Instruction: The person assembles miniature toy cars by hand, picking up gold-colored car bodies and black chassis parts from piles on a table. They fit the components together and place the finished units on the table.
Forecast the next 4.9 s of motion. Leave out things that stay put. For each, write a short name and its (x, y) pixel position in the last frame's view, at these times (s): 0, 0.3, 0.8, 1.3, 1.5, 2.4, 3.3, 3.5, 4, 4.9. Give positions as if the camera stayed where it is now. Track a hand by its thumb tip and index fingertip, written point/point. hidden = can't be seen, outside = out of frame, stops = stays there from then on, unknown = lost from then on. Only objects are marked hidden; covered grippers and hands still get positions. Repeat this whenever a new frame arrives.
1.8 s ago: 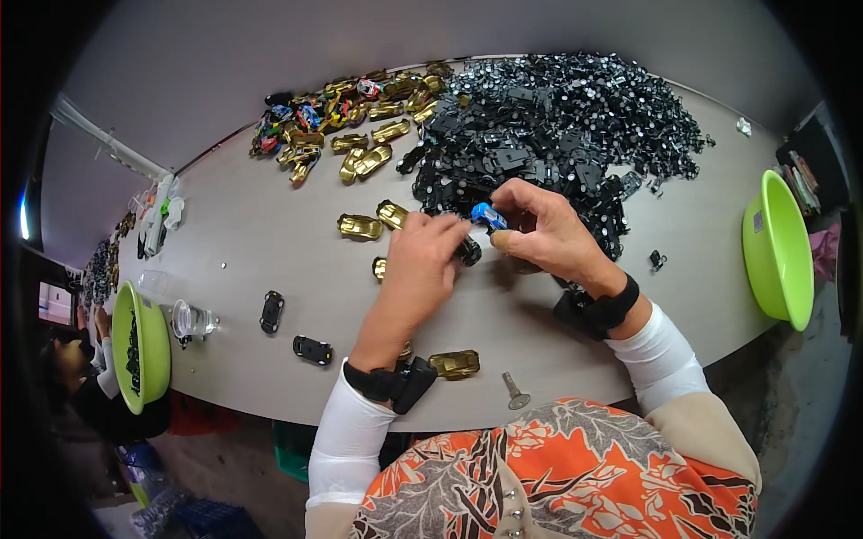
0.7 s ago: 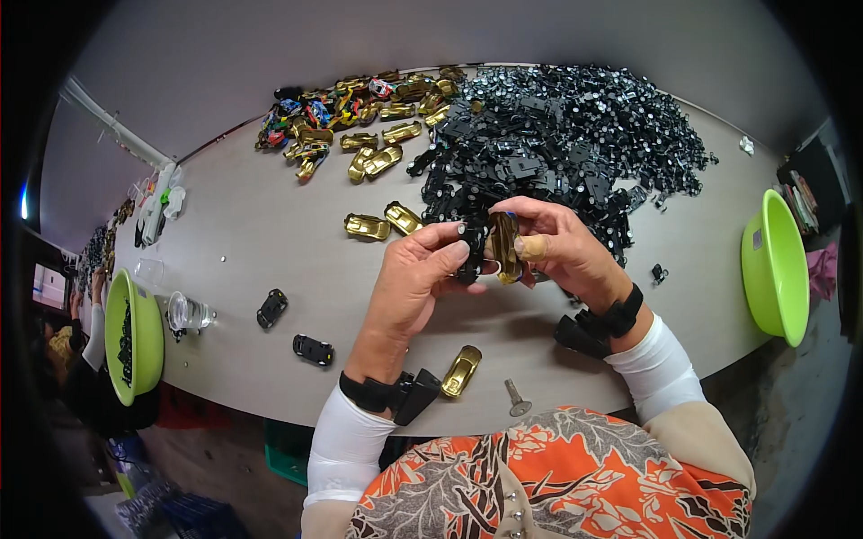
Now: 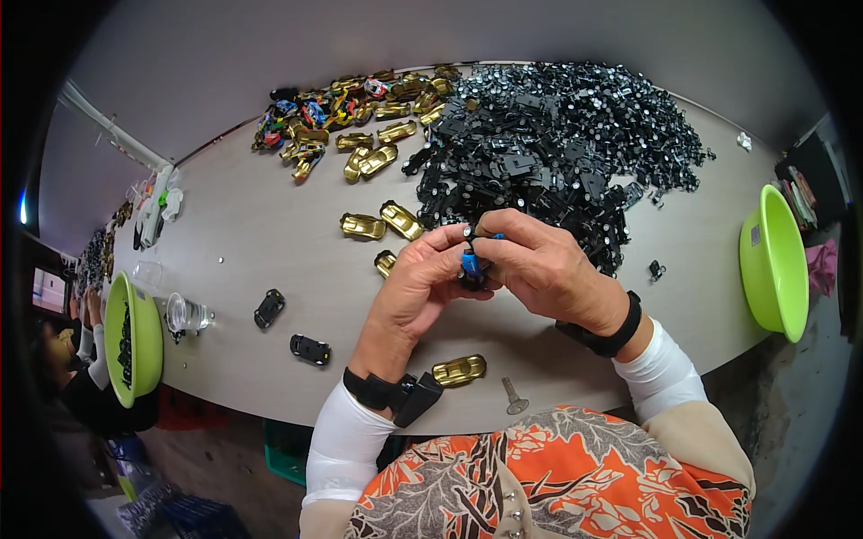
blue and gold toy car body: (475, 264) (503, 243) (504, 237) (489, 251) (488, 253) (475, 275) (489, 258) (487, 271) (445, 300) (279, 305)
black toy car chassis: (469, 259) (466, 246) (462, 243) (481, 257) (483, 260) (474, 276) (486, 266) (484, 274) (442, 301) (270, 306)
left hand: (466, 245)/(479, 228) (469, 254)/(472, 211) (461, 251)/(460, 209) (482, 273)/(479, 225) (484, 277)/(483, 225) (485, 292)/(483, 263) (492, 267)/(497, 254) (496, 284)/(501, 271) (445, 312)/(447, 300) (425, 216)/(417, 202)
right hand: (493, 268)/(481, 251) (507, 250)/(500, 227) (506, 246)/(505, 204) (502, 267)/(492, 233) (500, 273)/(490, 244) (504, 263)/(498, 255) (513, 243)/(515, 245) (506, 271)/(508, 259) (472, 307)/(470, 289) (526, 291)/(512, 291)

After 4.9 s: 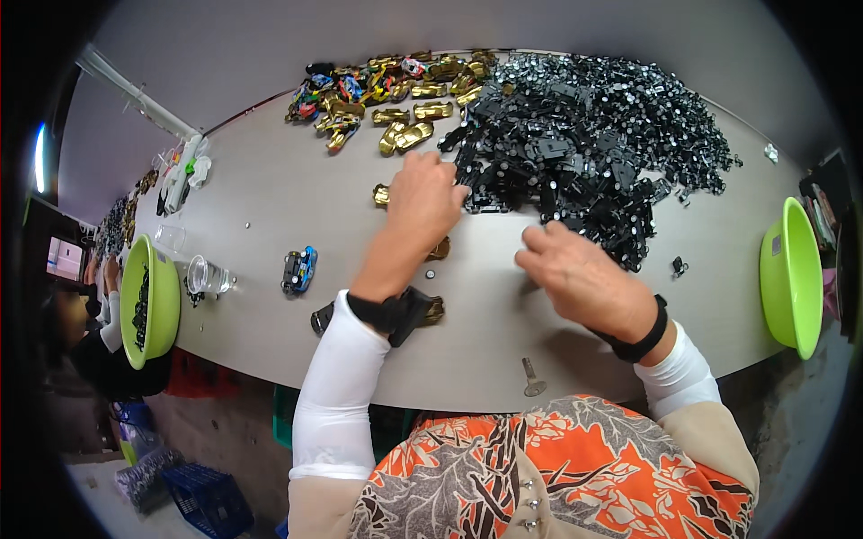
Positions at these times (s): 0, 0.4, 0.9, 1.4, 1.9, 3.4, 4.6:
gold toy car body with gray paint: hidden hidden (530, 232) (529, 224) (540, 221) (526, 239) (495, 239)
black toy car chassis: hidden (467, 189) (496, 221) (501, 231) (500, 227) (519, 238) (494, 241)
left hand: (458, 192)/(451, 178) (460, 200)/(457, 179) (510, 236)/(504, 213) (497, 234)/(498, 200) (488, 236)/(489, 189) (511, 250)/(523, 213) (502, 247)/(492, 221)
right hand: (553, 272)/(540, 271) (533, 278)/(523, 271) (534, 230)/(520, 208) (541, 217)/(529, 195) (537, 232)/(540, 197) (530, 247)/(528, 217) (523, 242)/(517, 236)

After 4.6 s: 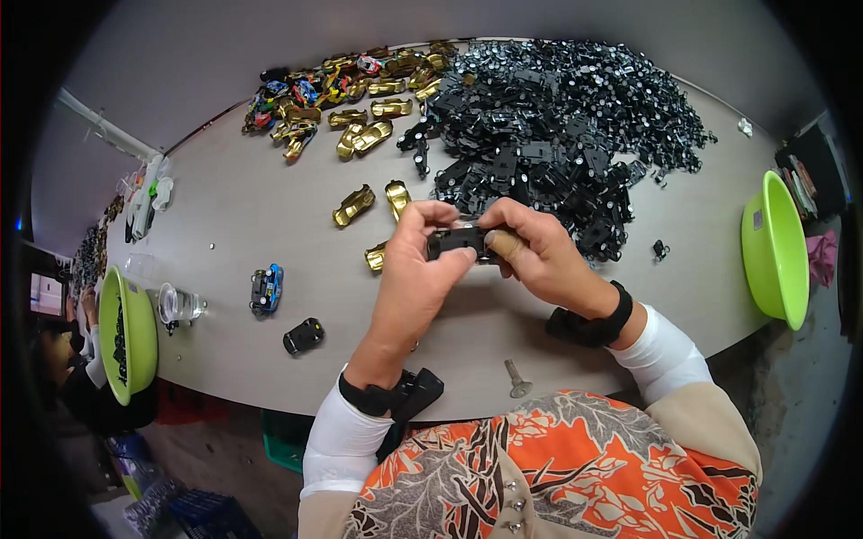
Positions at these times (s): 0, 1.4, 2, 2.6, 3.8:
gold toy car body with gray paint: (462, 243) (464, 298) (368, 301) (287, 303) (287, 303)
black toy car chassis: (461, 245) (461, 300) (366, 302) (284, 303) (284, 303)
gold toy car body: (382, 256) (382, 256) (382, 256) (386, 251) (456, 259)
black toy car chassis: hidden hidden (472, 241) (488, 242) (437, 251)
left hand: (471, 249)/(459, 222) (467, 304)/(468, 301) (314, 289)/(301, 261) (386, 249)/(383, 226) (409, 232)/(436, 215)
right hand: (493, 241)/(487, 236) (479, 289)/(477, 280) (490, 264)/(486, 255) (512, 243)/(505, 235) (470, 276)/(463, 238)

